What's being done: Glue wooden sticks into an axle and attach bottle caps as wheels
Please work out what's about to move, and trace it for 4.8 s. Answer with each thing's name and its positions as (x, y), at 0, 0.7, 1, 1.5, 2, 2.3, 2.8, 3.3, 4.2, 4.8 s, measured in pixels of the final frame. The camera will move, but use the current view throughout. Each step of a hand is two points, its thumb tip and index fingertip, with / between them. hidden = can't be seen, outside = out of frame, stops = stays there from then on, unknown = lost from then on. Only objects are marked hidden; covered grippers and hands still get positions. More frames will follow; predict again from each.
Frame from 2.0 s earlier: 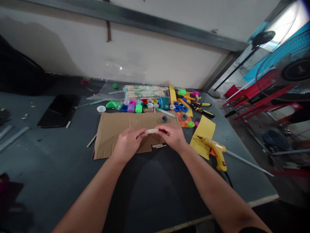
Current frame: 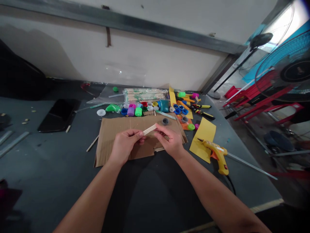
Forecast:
glued wooden stick bundle: (150, 129) (149, 129) (147, 129) (133, 122) (135, 123) (136, 123) (136, 124) (136, 123) (141, 127) (142, 127)
left hand: (145, 132)/(143, 135) (144, 131)/(142, 133) (143, 130)/(141, 133) (129, 125)/(127, 128) (131, 126)/(130, 129) (132, 126)/(131, 130) (133, 126)/(132, 130) (132, 126)/(131, 130) (137, 129)/(135, 131) (137, 129)/(136, 133)
right hand: (156, 134)/(153, 125) (156, 134)/(154, 125) (166, 127)/(161, 124) (166, 125)/(165, 135) (155, 133)/(155, 134) (154, 133)/(151, 133) (154, 133)/(151, 132) (143, 135)/(142, 136) (147, 128)/(148, 125) (154, 124)/(154, 125)

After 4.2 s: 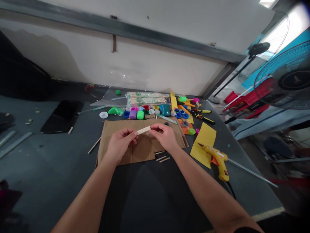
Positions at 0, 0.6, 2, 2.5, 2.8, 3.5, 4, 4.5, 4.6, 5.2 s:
short wooden stick: (160, 152) (160, 152) (160, 152) (160, 152) (160, 152) (160, 152) (158, 153) (161, 159) (162, 160) hidden
right hand: (149, 131)/(150, 129) (156, 127)/(156, 128) (160, 126)/(155, 124) (162, 124)/(161, 127) (158, 127)/(157, 134) (157, 129)/(157, 133) (161, 150)/(160, 155) (161, 155)/(161, 157) (163, 152)/(162, 153) (166, 159)/(165, 160)

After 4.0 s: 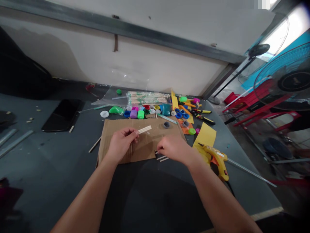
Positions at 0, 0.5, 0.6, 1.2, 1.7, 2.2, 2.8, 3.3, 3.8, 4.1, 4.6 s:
short wooden stick: (158, 152) (161, 158) (162, 160) hidden hidden (154, 131) (153, 129) stops
right hand: (161, 149)/(160, 154) (162, 155)/(161, 156) (164, 151)/(162, 152) (167, 158)/(165, 160) (161, 143)/(159, 142) (155, 132)/(155, 131) (153, 131)/(153, 129) (153, 131)/(153, 131) (153, 130)/(153, 131) (154, 129)/(153, 128) (153, 131)/(149, 126)

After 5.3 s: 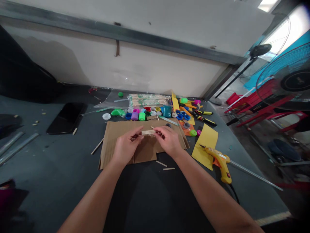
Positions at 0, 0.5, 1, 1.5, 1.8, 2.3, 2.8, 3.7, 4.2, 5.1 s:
left hand: (142, 136)/(143, 127) (141, 136)/(144, 132) (142, 136)/(144, 133) (145, 133)/(145, 131) (148, 136)/(149, 135) (144, 135)/(144, 138) (140, 131)/(139, 130) (146, 135)/(145, 133) (145, 138)/(147, 139) (141, 139)/(140, 141)
right hand: (155, 133)/(153, 131) (154, 134)/(152, 132) (154, 134)/(152, 133) (153, 134)/(154, 132) (150, 136)/(152, 136) (147, 139)/(147, 138) (150, 135)/(150, 139) (149, 136)/(149, 139) (149, 137)/(147, 141) (158, 135)/(157, 137)

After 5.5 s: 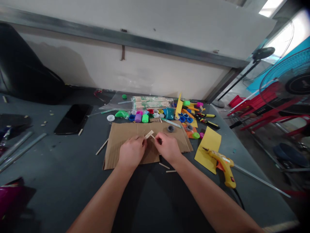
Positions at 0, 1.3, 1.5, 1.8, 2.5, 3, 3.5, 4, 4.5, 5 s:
short wooden stick: (154, 138) (155, 135) (156, 133) (153, 137) (160, 129) (156, 134) (154, 135) (154, 134) (153, 133) (149, 134)
left hand: (144, 141)/(143, 143) (144, 140)/(144, 143) (145, 140)/(144, 143) (144, 140)/(144, 143) (146, 140)/(145, 143) (147, 140)/(149, 133) (146, 139)/(148, 135) (146, 138)/(148, 135) (144, 132)/(144, 133) (146, 132)/(143, 136)
right hand: (157, 140)/(156, 143) (159, 138)/(158, 141) (161, 137)/(160, 140) (157, 140)/(157, 142) (165, 133)/(163, 132) (157, 136)/(154, 134) (156, 138)/(154, 135) (157, 137)/(154, 133) (158, 136)/(155, 133) (155, 136)/(153, 133)

